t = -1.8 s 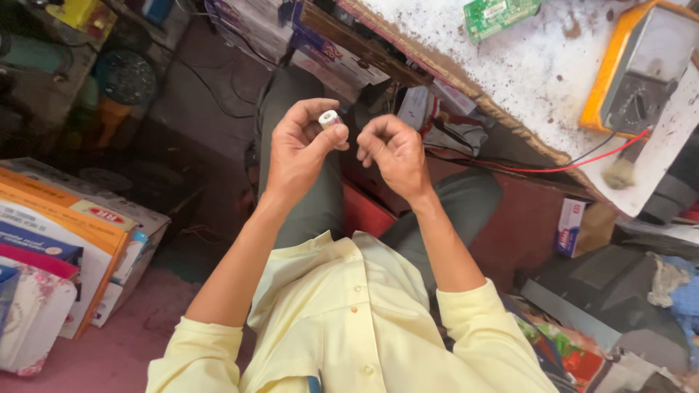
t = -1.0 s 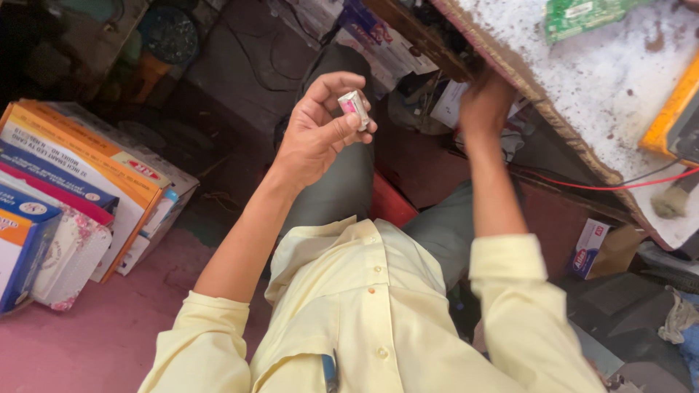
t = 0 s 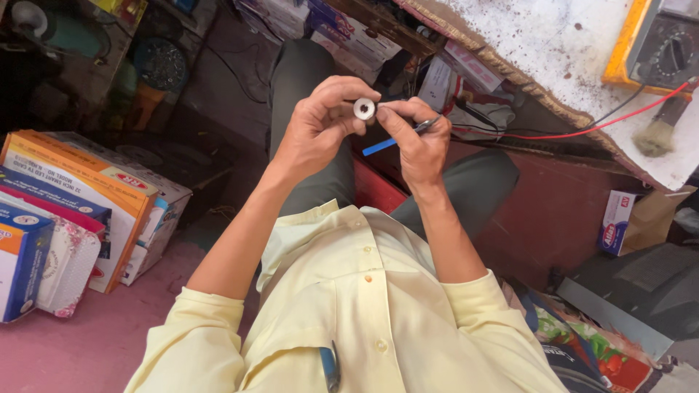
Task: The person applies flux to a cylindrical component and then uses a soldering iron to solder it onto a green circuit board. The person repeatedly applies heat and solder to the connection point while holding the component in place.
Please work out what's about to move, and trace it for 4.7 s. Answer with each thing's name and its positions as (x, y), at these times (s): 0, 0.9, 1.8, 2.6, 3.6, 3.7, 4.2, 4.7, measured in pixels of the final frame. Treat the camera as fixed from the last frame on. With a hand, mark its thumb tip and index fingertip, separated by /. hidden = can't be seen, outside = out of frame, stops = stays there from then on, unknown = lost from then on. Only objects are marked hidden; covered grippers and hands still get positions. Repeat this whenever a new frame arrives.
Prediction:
small silver-white cylindrical component: (365, 109) (364, 111) (357, 112) (352, 109) (350, 110) (349, 111) (307, 110) (273, 86)
blue-handled wire cutters: (400, 136) (405, 153) (408, 128) (425, 135) (379, 132) (381, 133) (394, 90) hidden
left hand: (352, 126)/(374, 99) (381, 107)/(382, 92) (375, 107)/(378, 101) (368, 108)/(368, 98) (366, 110)/(364, 97) (367, 112)/(365, 97) (320, 111)/(324, 102) (278, 83)/(270, 57)
right hand: (383, 114)/(383, 108) (401, 149)/(397, 128) (394, 128)/(397, 116) (446, 124)/(413, 129) (362, 127)/(371, 130) (365, 128)/(372, 137) (389, 92)/(396, 83) (289, 85)/(286, 78)

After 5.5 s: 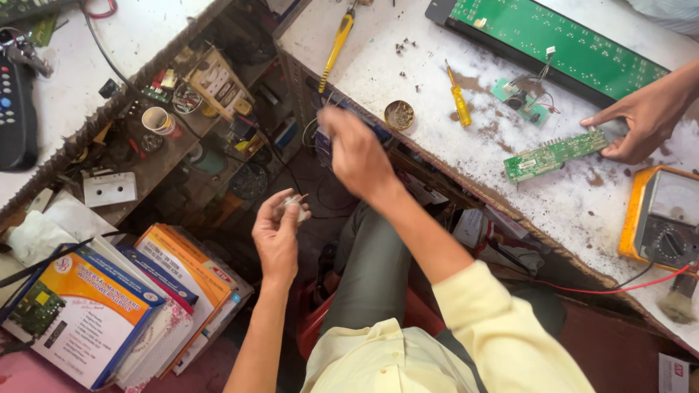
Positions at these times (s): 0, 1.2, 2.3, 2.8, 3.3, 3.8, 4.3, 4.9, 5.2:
small silver-white cylindrical component: (294, 207) (407, 107) (408, 106) (415, 105) (519, 195) (524, 195) (526, 188) stops
yellow-handled soldering iron: (342, 36) (529, 175) (475, 160) (515, 177) (642, 301) (624, 326) (581, 269) (578, 259) (577, 258)
left hand: (294, 198)/(292, 185) (410, 123)/(410, 89) (413, 120)/(410, 86) (419, 120)/(420, 83) (523, 213)/(519, 174) (532, 208)/(527, 174) (536, 201)/(526, 169) stops
right hand: (341, 135)/(326, 122) (534, 173)/(543, 162) (468, 153)/(470, 146) (518, 171)/(518, 171) (671, 323)/(651, 294) (628, 331)/(629, 317) (584, 267)/(581, 259) (581, 256)/(579, 250) (579, 255)/(578, 249)

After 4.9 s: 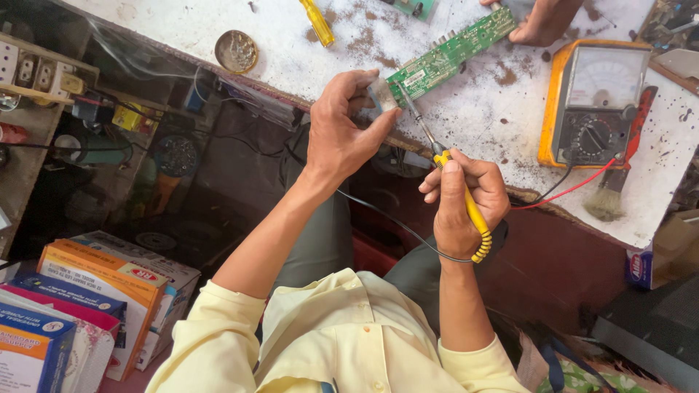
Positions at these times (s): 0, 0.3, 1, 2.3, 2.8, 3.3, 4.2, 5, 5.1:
yellow-handled soldering iron: (449, 168) (447, 168) (444, 168) (435, 172) (430, 178) stops
left hand: (395, 109)/(375, 74) (395, 108)/(375, 76) (396, 108)/(380, 75) (398, 110)/(382, 81) (399, 115)/(385, 85) stops
right hand: (453, 164)/(452, 157) (450, 164)/(450, 157) (449, 165)/(448, 158) (443, 164)/(436, 174) (437, 172)/(432, 178) stops

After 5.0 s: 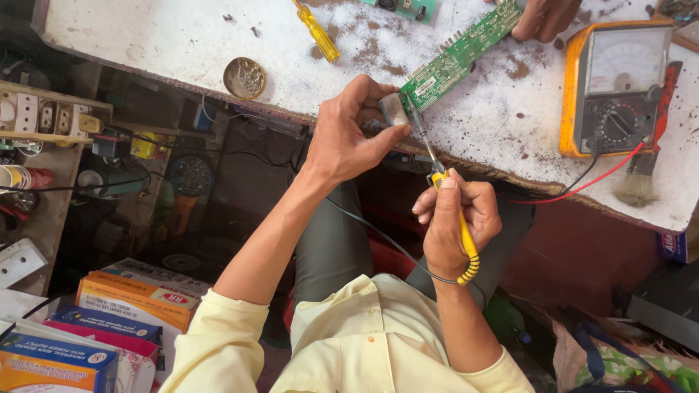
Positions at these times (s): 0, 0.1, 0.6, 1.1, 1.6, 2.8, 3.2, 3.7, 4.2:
yellow-handled soldering iron: (442, 186) (442, 185) (442, 186) (448, 187) (485, 198) (444, 180) (443, 172) (439, 175) (439, 177)
left hand: (405, 126)/(390, 95) (407, 126)/(391, 94) (405, 127)/(390, 96) (409, 128)/(394, 96) (404, 158)/(382, 104) (403, 131)/(391, 87) (402, 126)/(393, 86) stops
right hand: (448, 181)/(445, 184) (449, 181)/(445, 184) (448, 182)/(444, 183) (454, 183)/(451, 183) (500, 194)/(492, 190) (442, 176)/(446, 167) (443, 166)/(442, 164) (443, 170)/(440, 168) (441, 173)/(441, 169)

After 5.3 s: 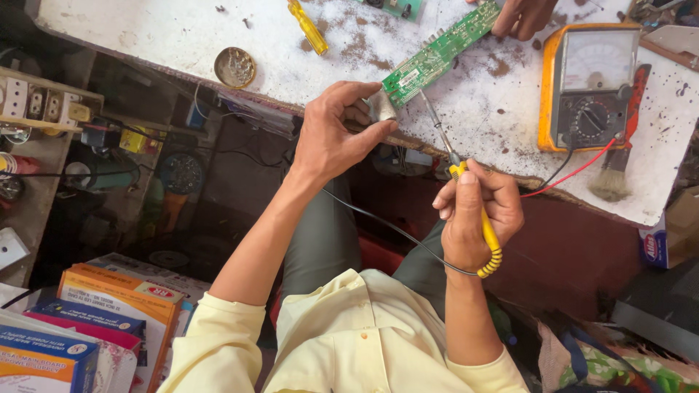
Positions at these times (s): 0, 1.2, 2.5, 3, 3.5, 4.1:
yellow-handled soldering iron: (462, 177) (435, 174) (424, 178) stops
right hand: (468, 176)/(468, 169) (440, 171)/(439, 164) (425, 176)/(426, 169) stops

